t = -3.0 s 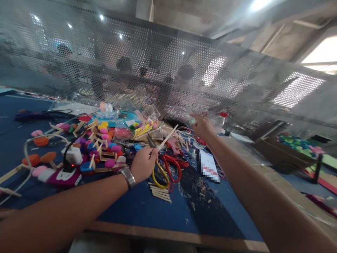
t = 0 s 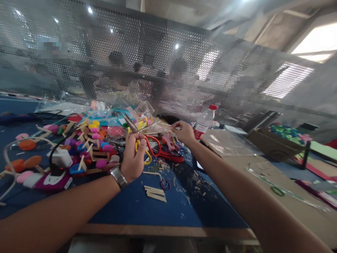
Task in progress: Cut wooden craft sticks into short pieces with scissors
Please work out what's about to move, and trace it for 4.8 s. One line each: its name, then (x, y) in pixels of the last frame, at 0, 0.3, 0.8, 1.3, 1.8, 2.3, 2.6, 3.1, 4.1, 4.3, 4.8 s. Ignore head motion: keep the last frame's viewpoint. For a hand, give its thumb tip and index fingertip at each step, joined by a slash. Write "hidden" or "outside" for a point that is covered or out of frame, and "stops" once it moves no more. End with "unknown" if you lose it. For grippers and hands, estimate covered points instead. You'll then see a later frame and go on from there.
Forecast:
red and yellow handled scissors: (141, 140) (144, 142) (157, 153) (159, 153) (160, 148) (165, 152) (183, 140) (192, 147) (193, 148) (192, 149) (187, 152)
long thin wooden craft stick: (161, 129) (175, 124) (171, 156) (171, 149) (165, 137) (171, 143) (165, 137) (159, 144) (157, 155) (152, 162) (149, 153)
left hand: (144, 139)/(145, 139) (148, 139)/(148, 141) (151, 143)/(161, 148) (164, 155)/(165, 150) (161, 146)/(159, 144) (164, 151)/(166, 150) (158, 145)/(158, 146) (162, 151)/(161, 149) (166, 154)/(166, 153) (171, 160)/(166, 167) (160, 146)/(158, 165)
right hand: (171, 128)/(174, 128) (183, 125)/(187, 127) (182, 141)/(187, 137) (185, 141)/(190, 139) (181, 144)/(171, 154) (180, 146)/(174, 156) (197, 145)/(182, 142) (192, 151)/(181, 141) (181, 147)/(187, 142) (177, 151)/(184, 144) (178, 155)/(177, 150)

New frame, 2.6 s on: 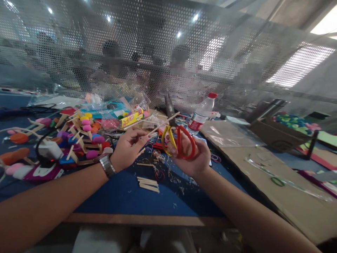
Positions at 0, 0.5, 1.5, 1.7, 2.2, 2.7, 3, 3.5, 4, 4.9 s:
red and yellow handled scissors: (175, 131) (184, 137) (186, 139) (185, 140) (179, 143) (180, 146) (171, 149) (170, 151) (166, 155) (161, 160)
long thin wooden craft stick: (156, 129) (151, 136) (149, 147) (143, 154) (139, 144) (122, 135) (120, 134) (120, 132) (121, 138) (130, 141)
left hand: (149, 137)/(150, 137) (153, 142)/(153, 141) (157, 146)/(158, 145) (161, 151)/(157, 159) (149, 137)/(148, 156) (129, 124)/(131, 146) (123, 118)/(124, 143) (125, 118)/(125, 141) (135, 123)/(132, 145) (142, 132)/(144, 152)
right hand: (190, 135)/(175, 132) (183, 141)/(174, 132) (173, 138)/(181, 133) (168, 142)/(178, 135) (169, 146)/(170, 141) (168, 153)/(164, 136) (160, 150)/(161, 146) (164, 152)/(158, 147) (163, 165)/(155, 156) (156, 166)/(151, 156)

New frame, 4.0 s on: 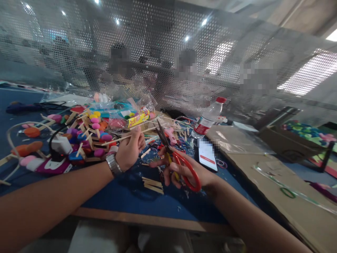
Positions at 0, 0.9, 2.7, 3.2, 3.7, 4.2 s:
red and yellow handled scissors: (173, 156) (168, 160) (178, 162) stops
long thin wooden craft stick: (130, 136) (137, 140) (154, 148) (156, 149) stops
left hand: (144, 122)/(139, 144) (150, 132)/(151, 151) (164, 145)/(158, 151) (164, 148)/(163, 153) (166, 149)/(156, 160) (166, 148)/(160, 159)
right hand: (170, 165)/(161, 156) (163, 166)/(157, 156) (174, 172)/(168, 163) (170, 167)/(164, 160) (178, 171)/(161, 156) (176, 173)/(159, 154)

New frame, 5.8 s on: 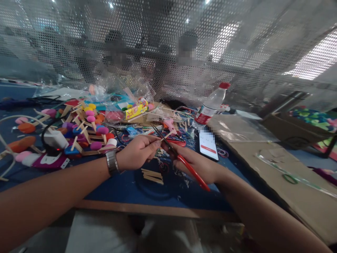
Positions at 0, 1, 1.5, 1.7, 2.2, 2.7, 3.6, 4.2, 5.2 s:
right hand: (172, 163)/(158, 146) (170, 159)/(161, 144) (172, 159)/(160, 144) (172, 158)/(161, 149) (168, 157)/(161, 139) (169, 157)/(161, 138) (170, 158)/(162, 145) (171, 159)/(162, 149) (168, 153)/(159, 144)

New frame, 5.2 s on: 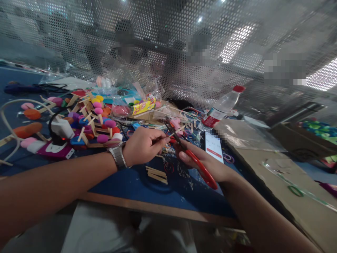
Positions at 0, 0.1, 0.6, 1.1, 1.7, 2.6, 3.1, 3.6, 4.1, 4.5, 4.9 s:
red and yellow handled scissors: (187, 151) (187, 150) (188, 154) (187, 149) (188, 147) (155, 121) (152, 120) (149, 121) (165, 113) (200, 133) (200, 140)
long thin wooden craft stick: (161, 141) (161, 141) (161, 142) (162, 141) (167, 152) (167, 169) (167, 170) (168, 170) (161, 154) (162, 147) (164, 152)
left hand: (170, 139)/(164, 149) (170, 139)/(163, 149) (170, 140)/(161, 152) (171, 140)/(166, 151) (175, 153)/(170, 158) (175, 175)/(168, 176) (176, 175)/(169, 177) (176, 176)/(169, 176) (173, 158)/(169, 164) (169, 145)/(176, 143) (172, 153)/(177, 151)
right hand: (176, 152)/(165, 141) (175, 153)/(165, 143) (175, 159)/(174, 156) (173, 155)/(171, 149) (174, 154)/(176, 150) (153, 126)/(152, 121) (152, 125)/(148, 119) (151, 126)/(146, 122) (155, 122)/(162, 116) (179, 145)/(193, 137) (181, 150)/(194, 143)

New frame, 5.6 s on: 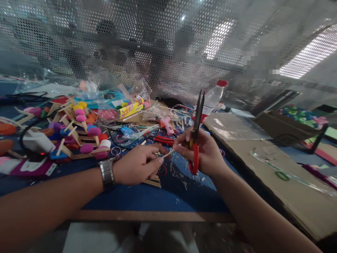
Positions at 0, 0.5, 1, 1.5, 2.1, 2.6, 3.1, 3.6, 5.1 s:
red and yellow handled scissors: (195, 136) (196, 137) (195, 137) (188, 142) (191, 142) (188, 146) (188, 143) (183, 147) (184, 145)
long thin wooden craft stick: (161, 159) (160, 159) (159, 157) (156, 158) (155, 160) (152, 166) (151, 167) (154, 171) (153, 183)
left hand: (164, 161)/(170, 160) (164, 160)/(168, 158) (164, 159)/(167, 157) (165, 155)/(165, 160) (170, 155)/(162, 166) (175, 157)/(162, 168) (174, 158)/(162, 168) (175, 160)/(162, 173) (173, 164)/(164, 172)
right hand: (173, 147)/(188, 142) (173, 149)/(188, 141) (172, 151)/(186, 140) (166, 156)/(180, 145) (167, 156)/(182, 147) (167, 161)/(179, 150) (167, 161)/(178, 148) (166, 162)/(173, 152) (167, 158)/(176, 148)

